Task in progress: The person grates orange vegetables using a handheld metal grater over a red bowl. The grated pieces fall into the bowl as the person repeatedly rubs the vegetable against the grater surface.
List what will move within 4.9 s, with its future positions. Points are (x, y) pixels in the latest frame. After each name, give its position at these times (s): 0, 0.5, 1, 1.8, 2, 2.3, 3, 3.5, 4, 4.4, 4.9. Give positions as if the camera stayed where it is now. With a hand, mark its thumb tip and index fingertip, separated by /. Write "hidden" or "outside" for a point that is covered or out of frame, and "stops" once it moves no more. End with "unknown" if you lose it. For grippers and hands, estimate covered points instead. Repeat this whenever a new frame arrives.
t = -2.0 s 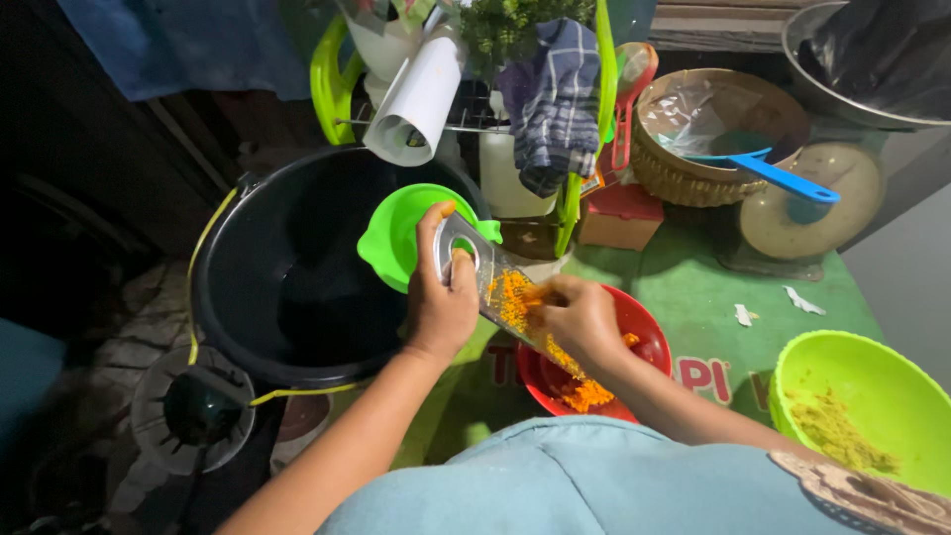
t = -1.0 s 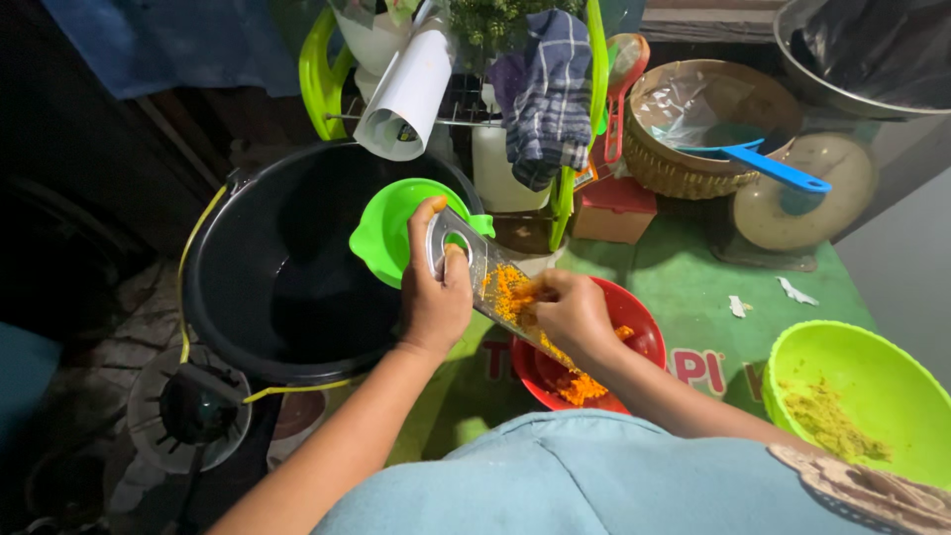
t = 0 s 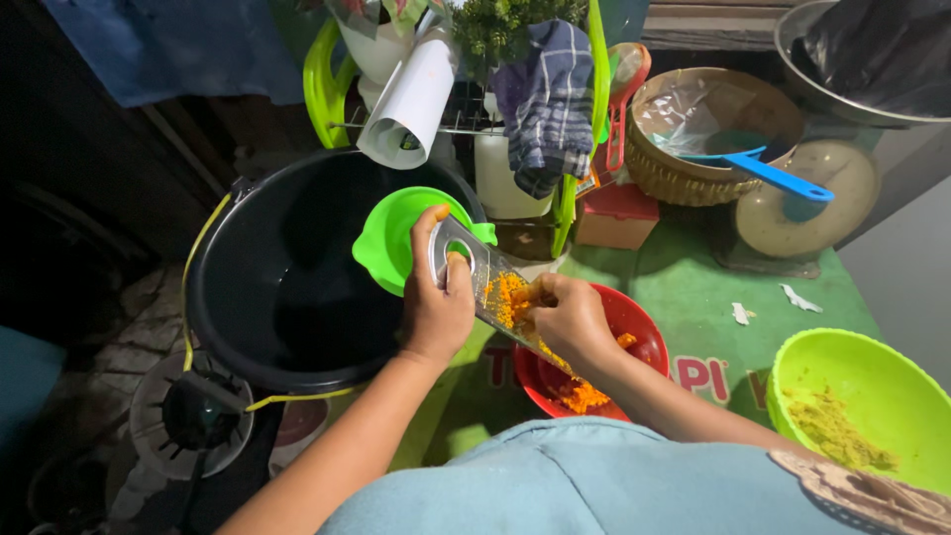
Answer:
small orange turmeric piece: (528, 296) (526, 295) (534, 299) (572, 319) (536, 299) (572, 320) (538, 304) (545, 308) (549, 307) (539, 299) hidden
right hand: (539, 318)/(528, 305) (537, 317)/(528, 302) (540, 321)/(531, 310) (565, 331)/(560, 323) (537, 323)/(530, 313) (565, 332)/(561, 323) (537, 327)/(532, 315) (539, 332)/(536, 321) (537, 327)/(532, 318) (535, 304)/(534, 300) (555, 363)/(552, 342)

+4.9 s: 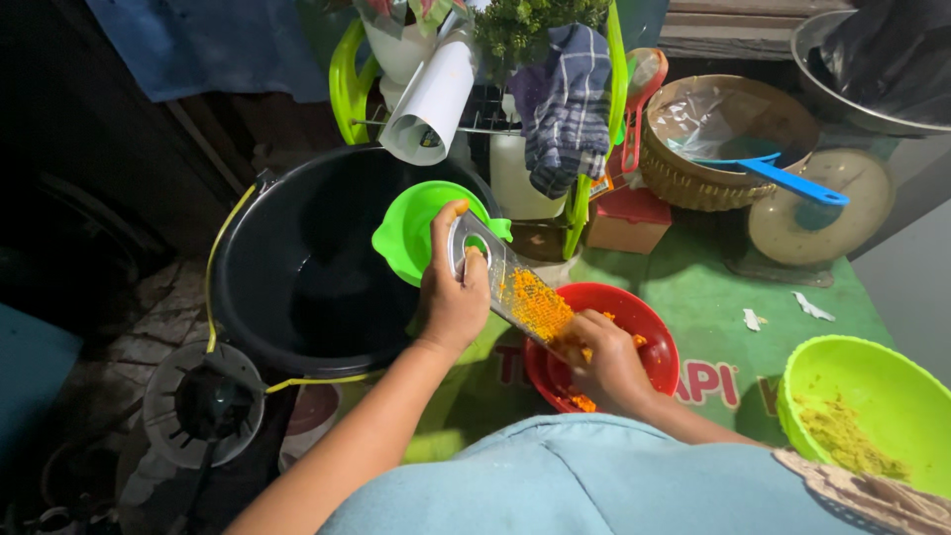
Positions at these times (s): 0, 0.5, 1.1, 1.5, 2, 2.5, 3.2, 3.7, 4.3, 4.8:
small orange turmeric piece: hidden hidden (570, 306) (564, 315) (589, 334) (579, 326) (543, 306) (548, 307) (565, 312) (558, 308)
right hand: (567, 359)/(563, 339) (544, 336)/(539, 284) (571, 324)/(569, 309) (568, 318)/(570, 311) (587, 350)/(582, 336) (578, 336)/(576, 328) (550, 316)/(547, 306) (553, 317)/(550, 305) (557, 325)/(567, 319) (554, 324)/(561, 314)

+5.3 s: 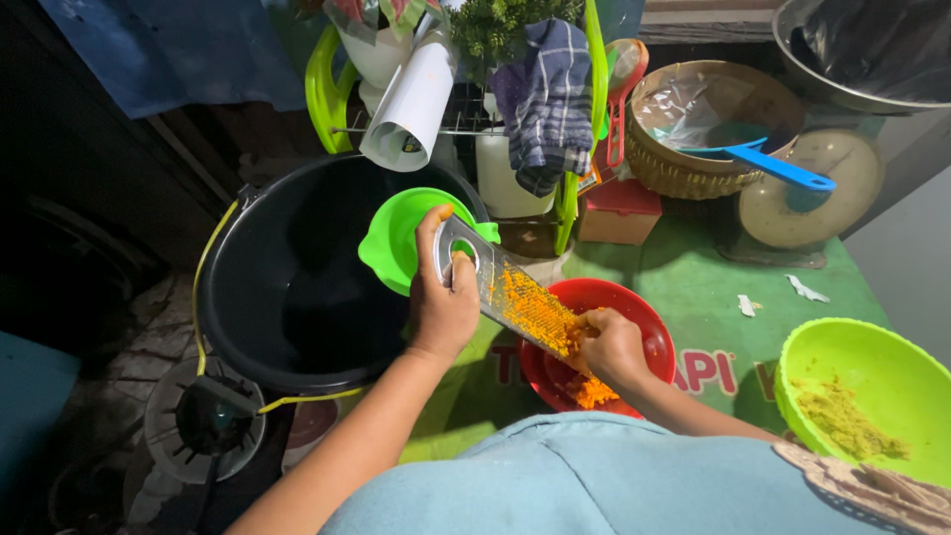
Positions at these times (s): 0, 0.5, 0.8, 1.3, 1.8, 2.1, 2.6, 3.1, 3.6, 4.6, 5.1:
small orange turmeric piece: (580, 325) (524, 288) (568, 316) (573, 321) (580, 325) (539, 301) (529, 298) (535, 303) (580, 326) (522, 293) (519, 294)
right hand: (589, 335)/(579, 321) (537, 303)/(527, 290) (573, 324)/(569, 313) (571, 337)/(574, 324) (571, 345)/(576, 330) (547, 312)/(546, 305) (541, 316)/(531, 302) (541, 319)/(540, 310) (587, 337)/(579, 325) (542, 313)/(535, 299) (531, 319)/(531, 305)

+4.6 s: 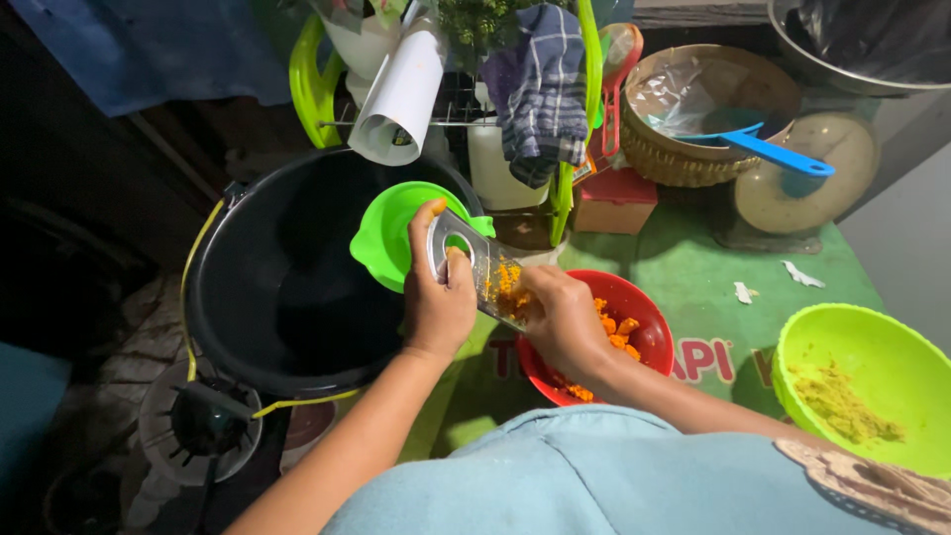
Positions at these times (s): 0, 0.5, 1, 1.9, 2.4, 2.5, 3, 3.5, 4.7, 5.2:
small orange turmeric piece: (519, 288) (516, 289) (527, 297) (536, 301) (535, 303) (557, 314) (559, 313) (567, 316) hidden hidden
longer orange turmeric piece: hidden hidden hidden hidden hidden hidden hidden hidden (611, 353) (552, 307)
right hand: (539, 308)/(532, 294) (529, 314)/(529, 300) (536, 319)/(537, 306) (550, 312)/(546, 303) (543, 315)/(539, 304) (552, 327)/(556, 313) (551, 318)/(556, 311) (564, 323)/(561, 316) (609, 366)/(609, 350) (550, 313)/(549, 309)

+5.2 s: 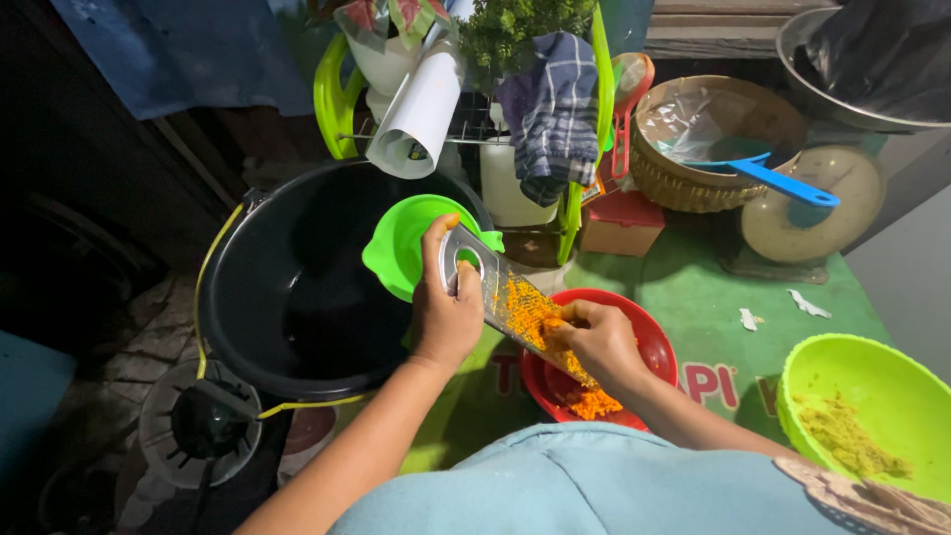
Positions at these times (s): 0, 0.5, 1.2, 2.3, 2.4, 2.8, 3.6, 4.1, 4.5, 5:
longer orange turmeric piece: (557, 321) (565, 320) (540, 306) (547, 304) (575, 318) (540, 305) (550, 304) (567, 313) (568, 314) (561, 301)

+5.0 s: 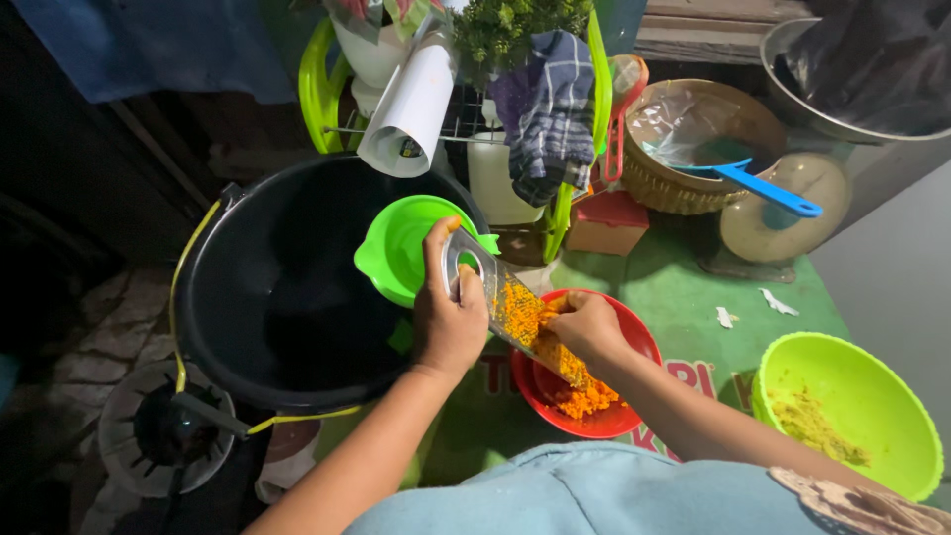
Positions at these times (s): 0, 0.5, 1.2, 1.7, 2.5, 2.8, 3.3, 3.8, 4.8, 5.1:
flat metal grater: (514, 308) (519, 301) (556, 325) (544, 331) (544, 322) (539, 322) (540, 323) stops
longer orange turmeric piece: (553, 308) (570, 311) (599, 331) (558, 332) (584, 339) (561, 341) (571, 339) (582, 336) (587, 341) (543, 315)
left hand: (466, 269)/(454, 220) (466, 267)/(456, 216) (491, 283)/(481, 234) (482, 285)/(473, 237) (476, 281)/(463, 232) (473, 283)/(464, 233) (477, 285)/(467, 234) (479, 280)/(469, 230) stops
right hand: (547, 320)/(543, 315) (563, 325)/(557, 322) (600, 346)/(596, 332) (569, 340)/(558, 329) (597, 347)/(589, 334) (571, 347)/(562, 335) (568, 343)/(567, 333) (574, 340)/(573, 332) (584, 350)/(580, 342) (552, 330)/(544, 317)

